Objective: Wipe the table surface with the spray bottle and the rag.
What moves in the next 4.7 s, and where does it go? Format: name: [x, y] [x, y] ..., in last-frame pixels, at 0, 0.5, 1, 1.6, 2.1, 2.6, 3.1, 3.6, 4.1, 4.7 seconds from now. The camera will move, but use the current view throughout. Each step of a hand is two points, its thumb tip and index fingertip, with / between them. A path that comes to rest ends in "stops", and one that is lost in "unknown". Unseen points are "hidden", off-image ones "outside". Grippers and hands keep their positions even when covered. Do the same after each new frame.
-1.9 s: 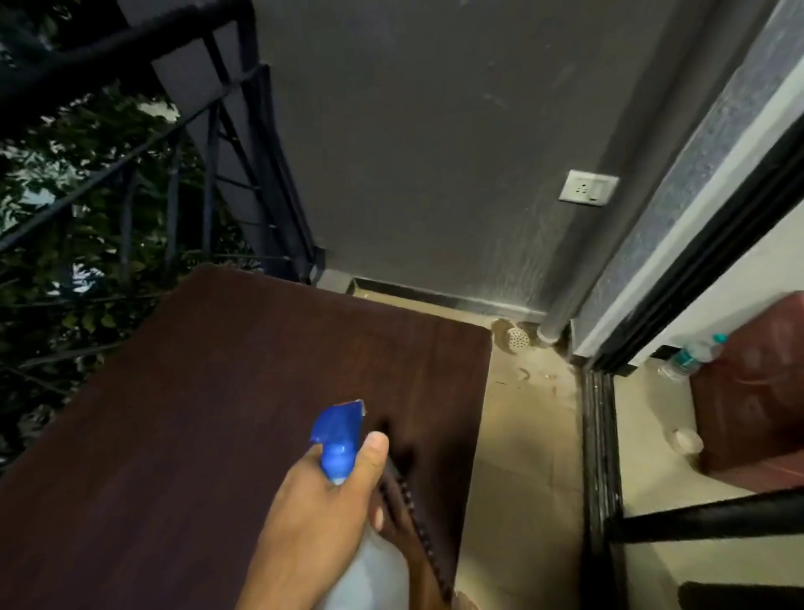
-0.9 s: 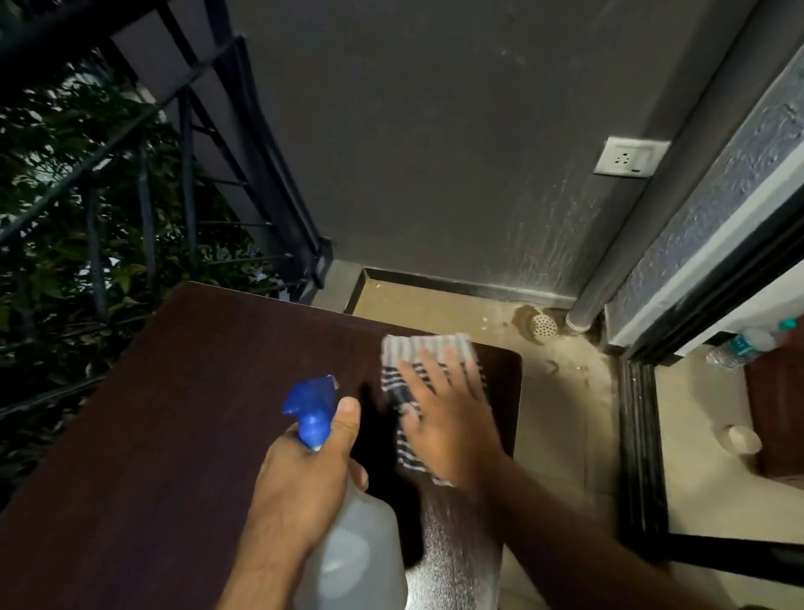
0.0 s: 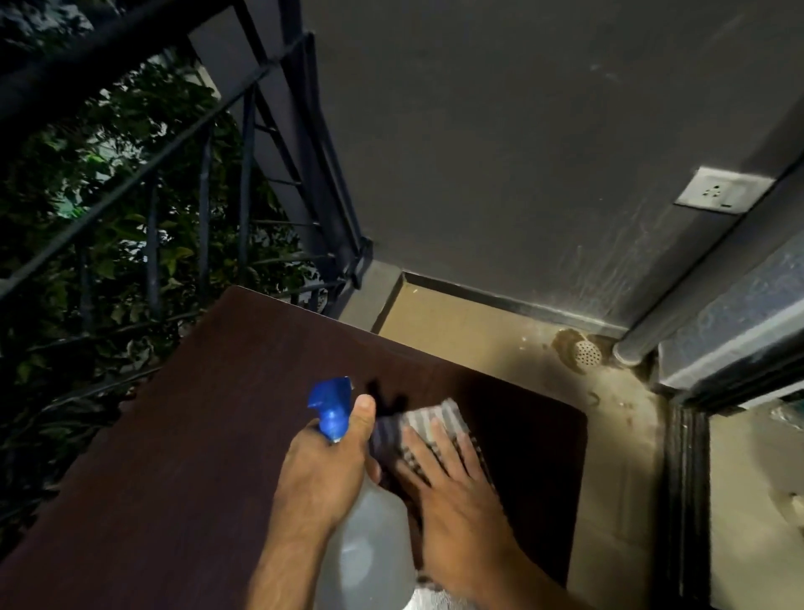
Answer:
white spray bottle with blue nozzle: [358, 513] [342, 505] outside outside outside outside outside [272, 494] [235, 578] outside
black and white checked rag: [427, 459] [357, 364] [518, 439] outside outside outside [446, 567] [330, 361] [285, 332] [309, 569]
left hand: [350, 388]/[359, 446] [334, 379]/[347, 440] [333, 487]/[350, 556] outside outside outside [233, 564]/outside [258, 380]/[280, 439] [203, 456]/[238, 502] outside
right hand: [400, 518]/[389, 465] [344, 390]/[329, 348] [495, 450]/[492, 400] outside outside outside outside/[414, 532] [305, 382]/[299, 340] [263, 347]/[252, 314] outside/[276, 552]

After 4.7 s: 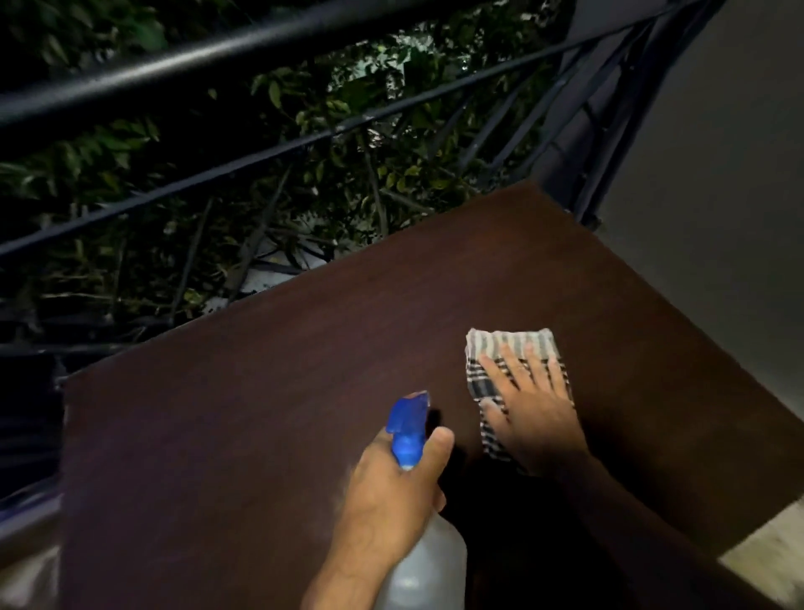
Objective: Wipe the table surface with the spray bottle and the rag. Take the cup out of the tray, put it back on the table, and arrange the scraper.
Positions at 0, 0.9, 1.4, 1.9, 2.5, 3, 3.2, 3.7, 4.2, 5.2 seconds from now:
white spray bottle with blue nozzle: [418, 535] outside outside outside outside outside outside outside outside outside
black and white checked rag: [515, 387] [271, 480] [266, 578] outside outside outside outside outside [11, 608] outside
left hand: [438, 425]/[427, 467] outside outside outside outside outside outside outside outside outside
right hand: [488, 408]/[490, 364] [236, 510]/[233, 453] outside/[236, 584] outside [96, 575]/[118, 541] outside outside [26, 590]/outside outside/[24, 591] outside

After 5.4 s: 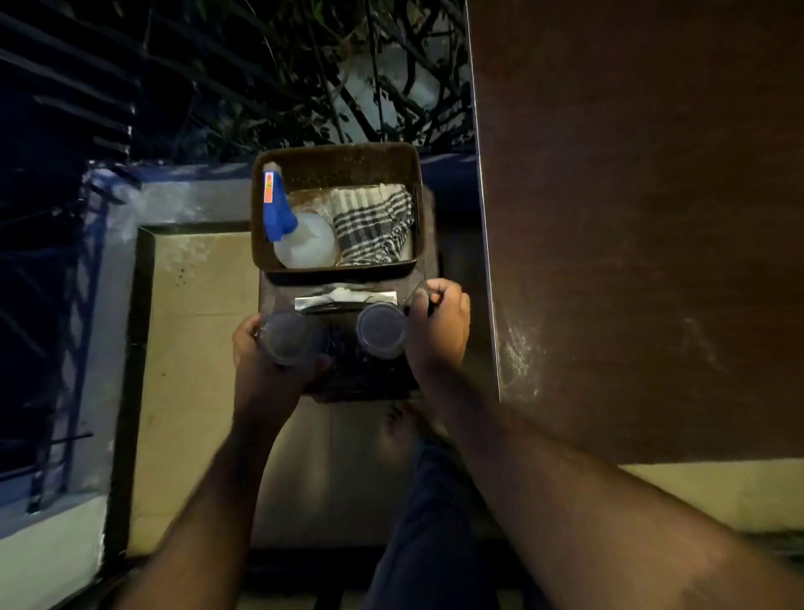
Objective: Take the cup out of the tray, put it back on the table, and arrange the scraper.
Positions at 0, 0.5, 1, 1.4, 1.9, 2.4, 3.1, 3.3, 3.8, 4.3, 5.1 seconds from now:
clear drinking glass: [290, 340] [293, 339] [284, 336] [266, 227] [507, 130] [764, 145] outside [799, 149] [802, 153] outside outside
clear drinking glass: [382, 331] [384, 331] [383, 328] [419, 205] [727, 85] outside outside outside outside stops
left hand: [328, 366]/[283, 324] [328, 356]/[262, 321] [317, 343]/[258, 314] [325, 235]/[233, 193] [649, 119]/[514, 57] outside outside outside outside outside [351, 289]/[264, 277]
right hand: [421, 293]/[425, 286] [352, 360]/[395, 307] [351, 353]/[382, 303] [372, 240]/[426, 165] [702, 112]/[769, 17] outside outside outside outside outside [480, 173]/[456, 182]

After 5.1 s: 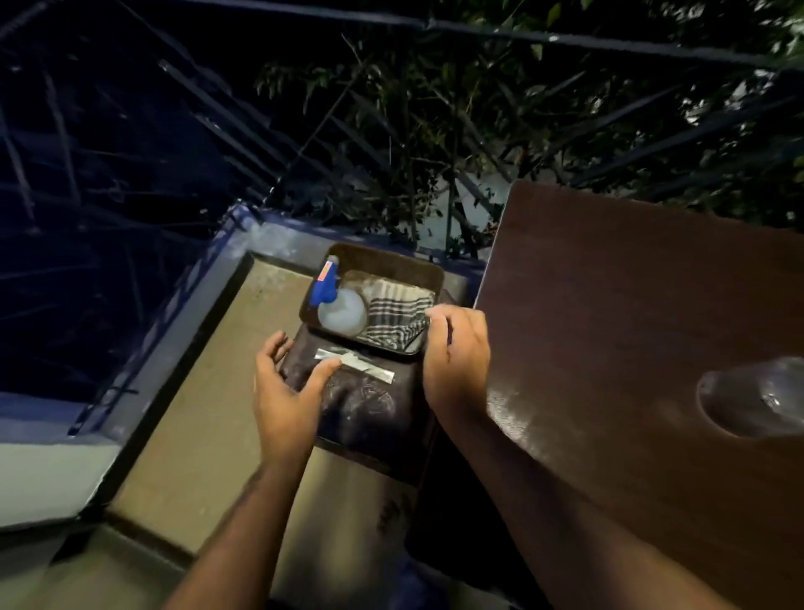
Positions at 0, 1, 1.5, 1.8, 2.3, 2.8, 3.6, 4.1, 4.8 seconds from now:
clear drinking glass: [754, 397] [754, 397] [754, 397] [754, 397] [754, 397] [754, 397] [780, 403] [771, 397] outside
flat shiny metal scraper: [356, 365] [350, 364] [347, 365] [346, 368] [445, 316] [797, 301] outside outside outside
left hand: [333, 360]/[287, 332] [333, 360]/[328, 339] [334, 360]/[330, 340] unknown
right hand: [443, 317]/[429, 316] [364, 378]/[373, 356] [360, 376]/[359, 357] [358, 376]/[353, 357] [460, 344]/[460, 301] outside/[800, 322] outside outside outside

